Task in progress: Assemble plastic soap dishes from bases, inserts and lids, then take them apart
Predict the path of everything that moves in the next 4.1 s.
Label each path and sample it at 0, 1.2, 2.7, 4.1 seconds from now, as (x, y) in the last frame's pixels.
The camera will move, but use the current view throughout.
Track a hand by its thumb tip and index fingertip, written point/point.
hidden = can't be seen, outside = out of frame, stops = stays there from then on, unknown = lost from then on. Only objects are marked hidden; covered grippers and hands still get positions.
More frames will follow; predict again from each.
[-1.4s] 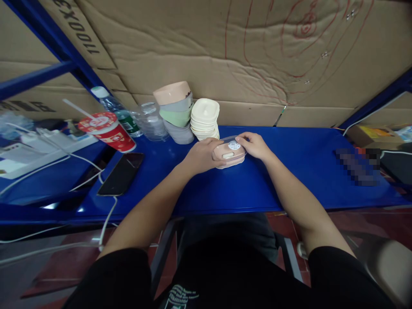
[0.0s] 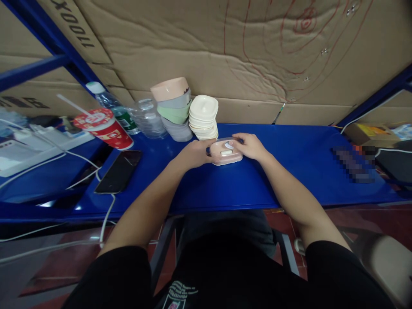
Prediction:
assembled pink soap dish with clear lid: (226, 152) (224, 150) (315, 135) (315, 135)
cream soap dish tray: (204, 107) (204, 107) (204, 110) (232, 156)
left hand: (218, 161)/(220, 145) (220, 161)/(218, 139) (204, 131)/(197, 113) (216, 161)/(221, 160)
right hand: (230, 142)/(230, 137) (222, 162)/(218, 146) (238, 145)/(234, 134) (241, 150)/(248, 152)

